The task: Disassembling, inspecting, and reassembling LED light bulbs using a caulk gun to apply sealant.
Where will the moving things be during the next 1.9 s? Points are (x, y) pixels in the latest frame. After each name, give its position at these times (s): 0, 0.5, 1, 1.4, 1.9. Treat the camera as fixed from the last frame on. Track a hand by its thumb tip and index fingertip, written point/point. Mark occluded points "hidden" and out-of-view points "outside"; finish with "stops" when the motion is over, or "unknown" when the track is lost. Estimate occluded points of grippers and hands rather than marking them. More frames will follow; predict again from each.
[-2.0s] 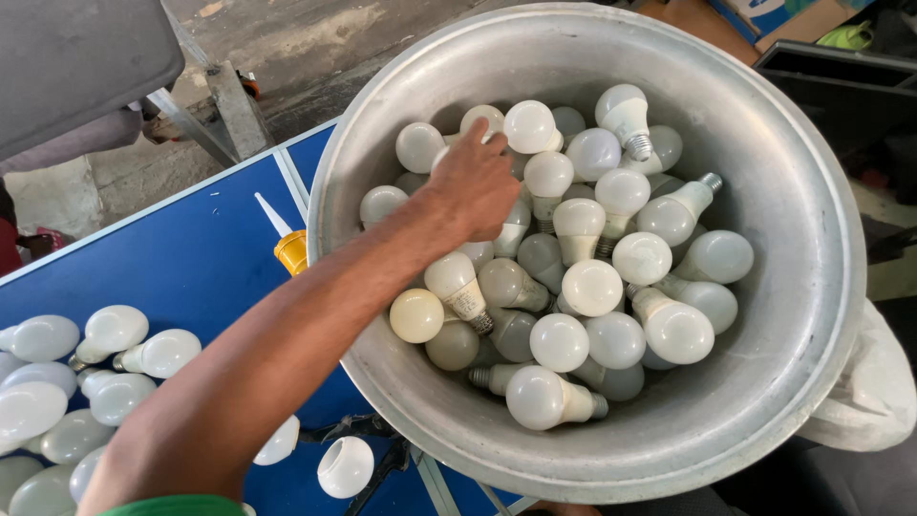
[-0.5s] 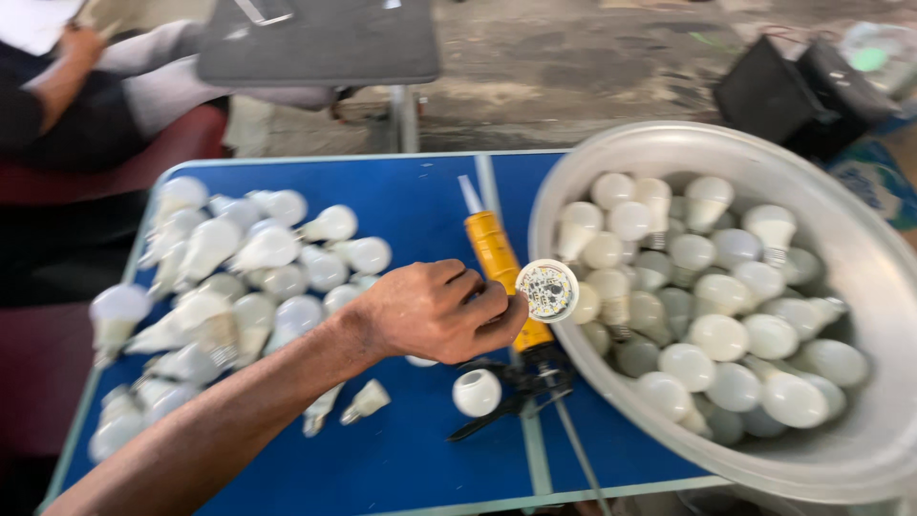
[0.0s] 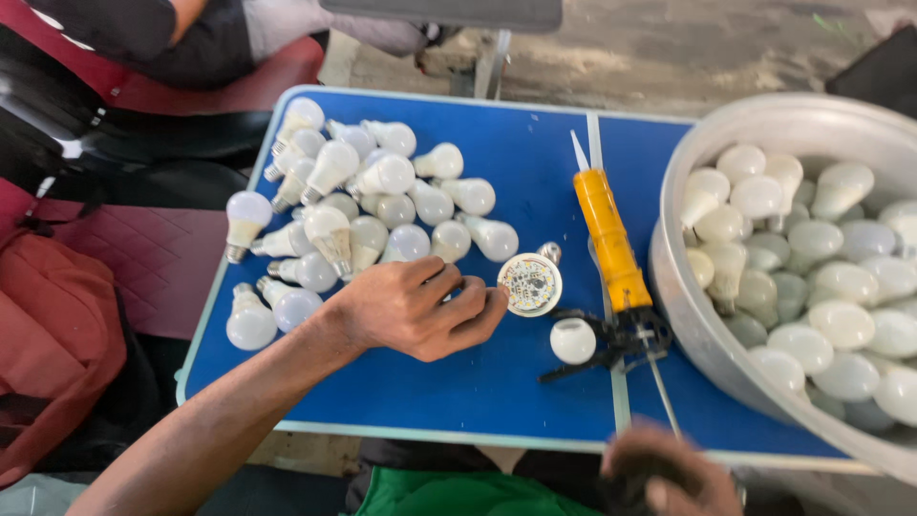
large bulb base with exposed LED board: (529, 285) (481, 417) (458, 393) (485, 394) (535, 400)
white bulb dome: (573, 341) (573, 341) (573, 341) (579, 389) (582, 407)
left hand: (497, 298)/(501, 292) (459, 451)/(445, 365) (473, 419)/(454, 378) (500, 420)/(490, 363) (546, 436)/(561, 375)
right hand: (651, 491)/(614, 448) (470, 443)/(524, 364) (541, 361)/(606, 315) (560, 414)/(597, 337) (568, 440)/(588, 349)

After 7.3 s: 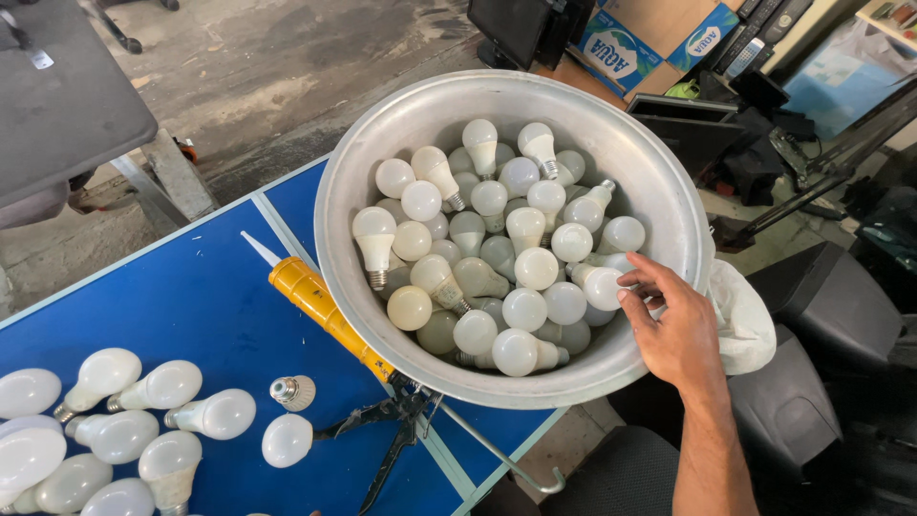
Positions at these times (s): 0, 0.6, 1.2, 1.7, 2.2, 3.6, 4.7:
large bulb base with exposed LED board: hidden hidden outside outside hidden (453, 281) (441, 265)
right hand: (625, 294)/(627, 255) (633, 295)/(632, 262) (637, 286)/(643, 255) (634, 260)/(642, 231) (586, 217)/(587, 192) (592, 309)/(590, 242) (620, 234)/(589, 175)

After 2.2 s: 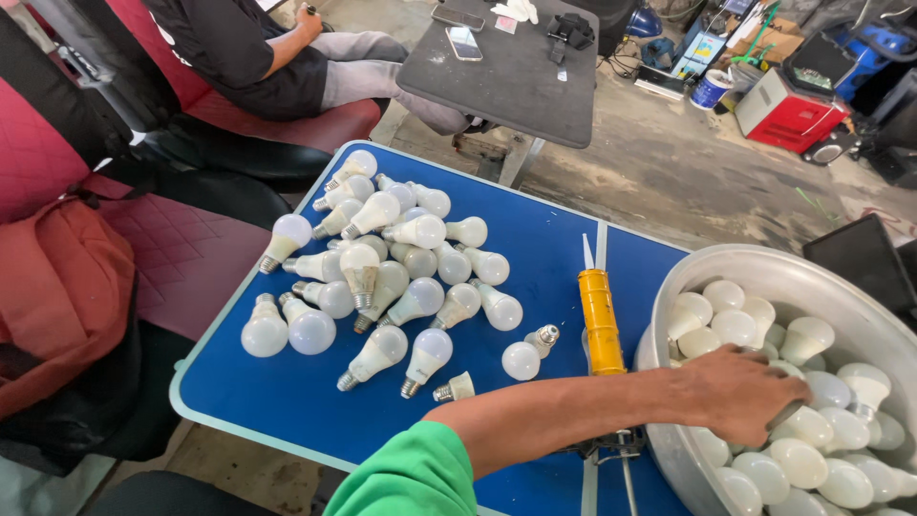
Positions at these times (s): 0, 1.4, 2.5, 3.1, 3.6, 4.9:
large bulb base with exposed LED board: hidden (730, 395) (741, 376) (741, 376) (740, 374) hidden
left hand: (762, 437)/(812, 399) (708, 401)/(747, 373) (743, 396)/(760, 358) (745, 399)/(759, 359) (746, 399)/(758, 357) (702, 416)/(720, 402)
right hand: (861, 479)/(880, 463) outside/(871, 497) outside/(916, 451) (873, 462)/(910, 421) (904, 429)/(901, 417) outside

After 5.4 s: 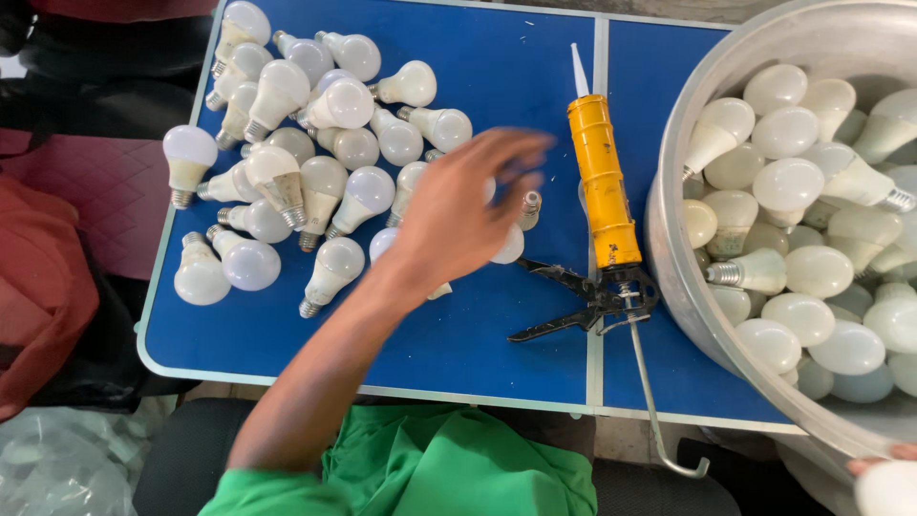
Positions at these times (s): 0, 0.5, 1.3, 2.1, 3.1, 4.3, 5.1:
white bulb dome with a brown spot: (888, 490) (634, 405) (549, 379) (540, 364) (576, 375) (511, 314) (471, 321)
small bulb base with exposed LED board: (438, 291) (438, 291) (489, 371) (486, 361) (530, 364) (425, 335) (418, 332)
left hand: (542, 194)/(555, 154) (443, 313)/(428, 257) (498, 392)/(513, 346) (502, 386)/(513, 333) (533, 362)/(537, 341) (442, 364)/(442, 313) (439, 353)/(436, 302)
right hand: (840, 494)/(847, 434) (629, 457)/(668, 344) (552, 413)/(572, 318) (551, 379)/(549, 321) (533, 397)/(563, 317) (481, 336)/(507, 272) (534, 287)/(548, 243)

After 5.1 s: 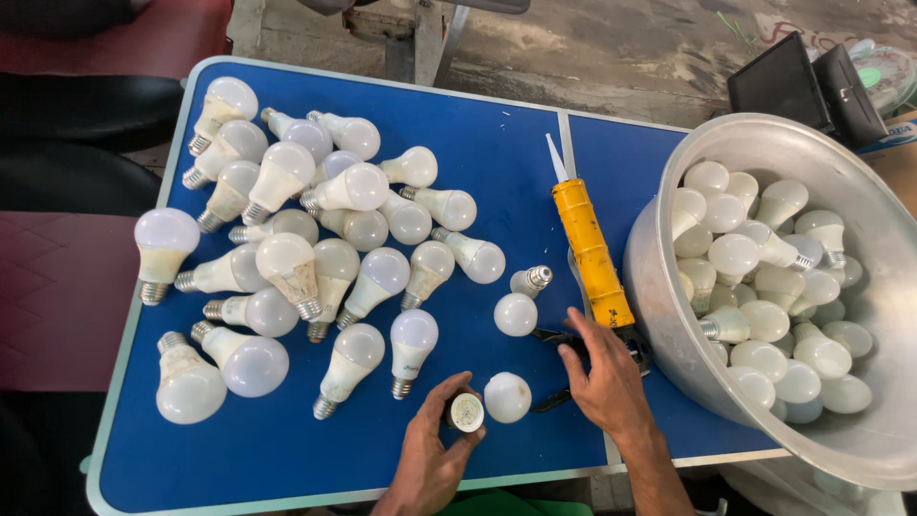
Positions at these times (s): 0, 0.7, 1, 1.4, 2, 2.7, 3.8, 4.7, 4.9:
small bulb base with exposed LED board: (464, 411) (464, 410) (460, 406) (463, 394) (456, 372) (472, 380) (478, 361) stops
yellow caulk gun: (603, 292) (627, 339) stops
left hand: (481, 430)/(468, 376) (483, 423)/(472, 380) (479, 416)/(470, 384) (485, 403)/(463, 360) (475, 386)/(454, 341) (485, 397)/(468, 356) (488, 375)/(465, 328) (495, 380)/(473, 328) (492, 382)/(472, 329)
right hand: (562, 352)/(570, 310) (582, 394)/(594, 359) (583, 406)/(597, 369) (589, 387)/(603, 351) (590, 374)/(608, 333) (579, 396)/(591, 360) (599, 394)/(617, 348) (583, 411)/(589, 377) (585, 408)/(590, 376)

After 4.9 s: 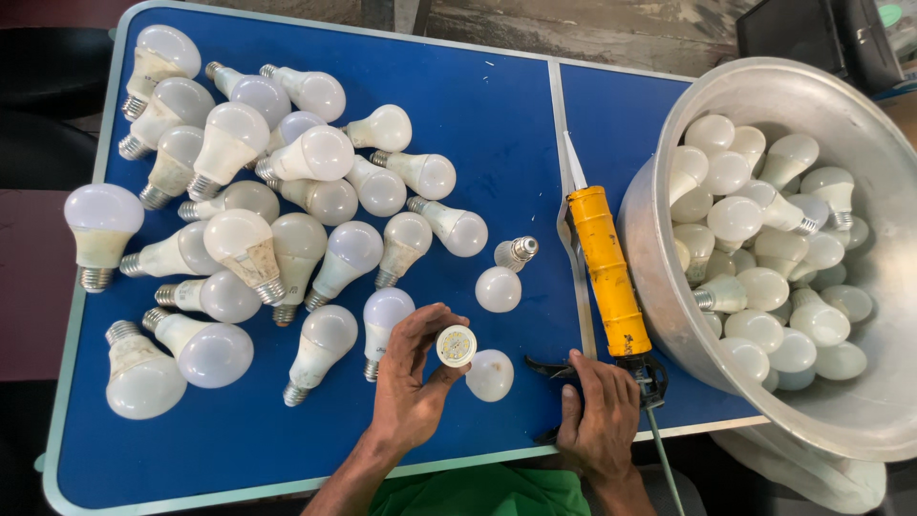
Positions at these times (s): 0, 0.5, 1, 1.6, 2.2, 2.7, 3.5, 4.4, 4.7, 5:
small bulb base with exposed LED board: (456, 347) (451, 344) (450, 346) (445, 349) (442, 356) (438, 357) (415, 347) (529, 430) (534, 433) (539, 436)
left hand: (468, 365)/(444, 311) (462, 359)/(439, 308) (460, 360)/(439, 311) (455, 362)/(434, 313) (454, 375)/(435, 319) (448, 377)/(430, 320) (432, 376)/(407, 321) (548, 461)/(527, 399) (550, 457)/(527, 408) (553, 456)/(533, 412)
right hand: (568, 387)/(574, 353) (529, 389)/(543, 347) (534, 385)/(539, 351) (535, 381)/(541, 349) (568, 145)/(562, 119) (563, 140)/(544, 133) (505, 372)/(501, 312) (560, 458)/(564, 430) (588, 476)/(580, 444) (568, 472)/(570, 419)

